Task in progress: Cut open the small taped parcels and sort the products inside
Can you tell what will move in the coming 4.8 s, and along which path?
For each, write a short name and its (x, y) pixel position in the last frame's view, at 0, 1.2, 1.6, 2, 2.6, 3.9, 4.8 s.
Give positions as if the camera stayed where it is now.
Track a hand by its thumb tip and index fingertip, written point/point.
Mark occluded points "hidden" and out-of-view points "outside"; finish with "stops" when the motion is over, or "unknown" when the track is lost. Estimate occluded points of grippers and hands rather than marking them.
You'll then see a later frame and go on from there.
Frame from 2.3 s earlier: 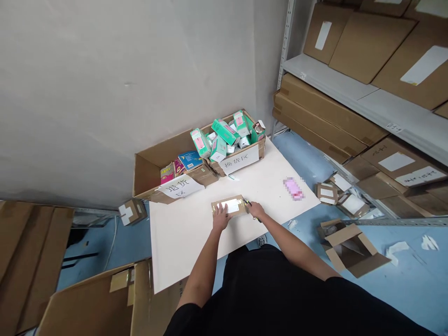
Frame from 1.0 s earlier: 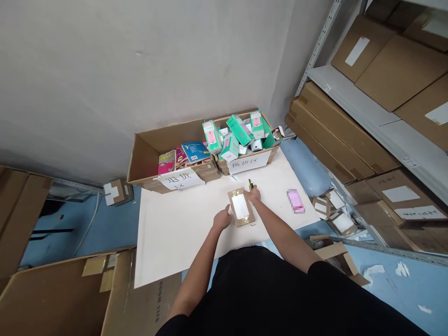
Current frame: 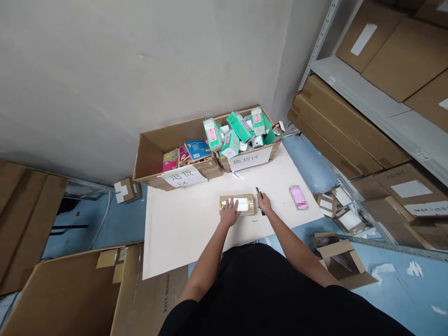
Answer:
small cardboard parcel with white padding: (237, 204) (235, 203) (233, 202) (233, 205) (237, 205) (239, 208) (226, 207)
left hand: (239, 210)/(237, 200) (230, 204)/(223, 199) (228, 205)/(222, 210) (227, 211)/(225, 203) (231, 211)/(235, 205) (242, 227)/(240, 220) (231, 224)/(232, 224)
right hand: (258, 196)/(258, 201) (268, 201)/(270, 196) (241, 213)/(237, 202) (236, 210)/(239, 199) (248, 208)/(243, 201) (233, 198)/(235, 194) (234, 196)/(231, 184)

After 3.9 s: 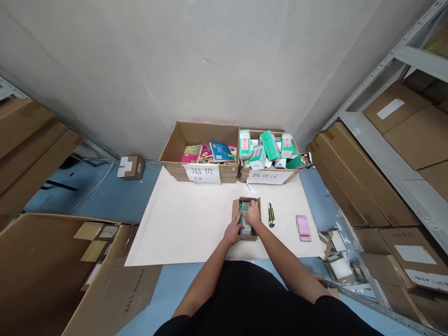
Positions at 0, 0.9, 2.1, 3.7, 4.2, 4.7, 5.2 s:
small cardboard parcel with white padding: (247, 219) (235, 214) (209, 213) stops
green and white product box: (246, 217) (256, 211) (253, 215) (256, 217) (258, 221) stops
mint green tumbler: hidden hidden (250, 213) (272, 182) (275, 187) (282, 181) (278, 180)
left hand: (243, 239)/(244, 232) (234, 233)/(235, 233) (250, 211)/(247, 208) (254, 225)/(248, 201) (286, 183)/(271, 150) (293, 179)/(270, 139) (286, 174)/(268, 139)
right hand: (243, 208)/(245, 204) (252, 206)/(251, 193) (256, 213)/(255, 207) (272, 169)/(282, 166) unknown

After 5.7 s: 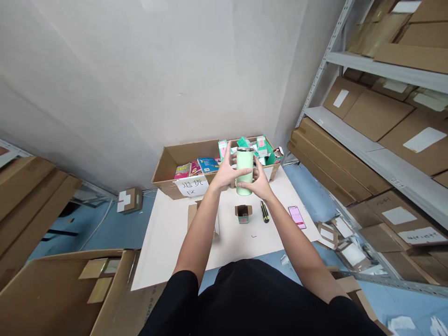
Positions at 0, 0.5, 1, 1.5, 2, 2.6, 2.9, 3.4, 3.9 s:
green and white product box: (243, 214) (243, 214) (243, 214) (243, 214) (243, 214) (244, 214) (242, 213) (242, 212) (242, 197)
mint green tumbler: (244, 172) (243, 173) (241, 175) (239, 174) (240, 188) (241, 204) (241, 213) hidden hidden
left hand: (248, 169)/(230, 141) (248, 168)/(231, 142) (247, 167)/(234, 153) (244, 165)/(229, 145) (244, 183)/(237, 172) (244, 208)/(240, 199) (240, 212)/(237, 207) (241, 213)/(237, 211) (242, 197)/(236, 195)
right hand: (240, 184)/(255, 156) (240, 185)/(254, 156) (239, 186)/(254, 158) (237, 184)/(253, 157) (244, 197)/(249, 178) (249, 209)/(251, 214) (248, 208)/(250, 213) (247, 212)/(249, 212) (245, 197)/(244, 197)

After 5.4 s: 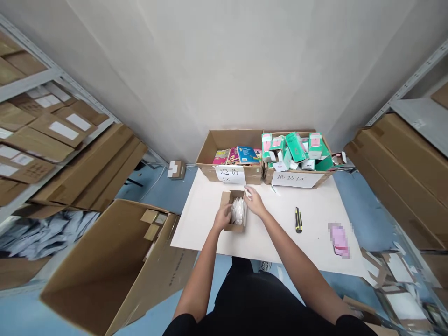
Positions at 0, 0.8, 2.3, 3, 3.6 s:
small cardboard parcel with white padding: (235, 211) (239, 203) outside outside hidden
left hand: (230, 213)/(233, 205) (230, 220)/(233, 219) outside (262, 256)/(268, 245) (149, 257)/(148, 244)
right hand: (244, 197)/(240, 187) (244, 223)/(242, 221) outside (293, 268)/(295, 252) (174, 250)/(172, 235)

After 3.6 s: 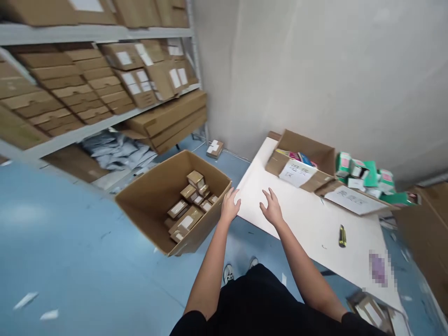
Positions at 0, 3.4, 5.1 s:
small yellow-taped parcel with white label: hidden (192, 190) (200, 230)
left hand: (238, 200)/(239, 190) (196, 235)/(193, 238) (199, 229)/(198, 224)
right hand: (261, 204)/(262, 191) (199, 224)/(200, 219) (198, 220)/(202, 219)

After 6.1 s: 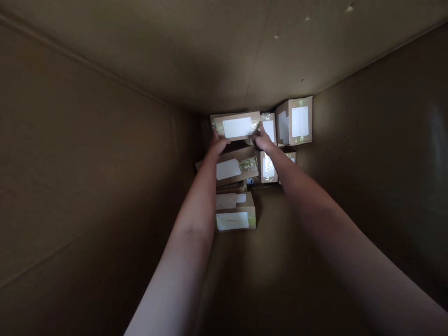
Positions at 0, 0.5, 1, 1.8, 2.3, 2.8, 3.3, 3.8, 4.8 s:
oblong taped parcel with white label: (237, 126) (234, 162) (227, 244) (219, 241) stops
boxy taped parcel with white label: (295, 121) (295, 121) (295, 121) (296, 120) (286, 123) (274, 144) (229, 213) (230, 279) (222, 278)
left hand: (229, 138)/(214, 126) (208, 158)/(196, 159) (205, 239)/(199, 236) (274, 155)/(270, 139) (278, 149)/(270, 133) (271, 151)/(268, 140) outside/(234, 303) outside (225, 168)/(209, 150)
right hand: (250, 132)/(257, 119) (256, 152)/(267, 146) (246, 245)/(252, 230) (296, 141)/(303, 130) (287, 143)/(288, 137) (285, 148)/(286, 146) (292, 299)/(280, 246) (251, 307)/(229, 281) (297, 150)/(300, 123)

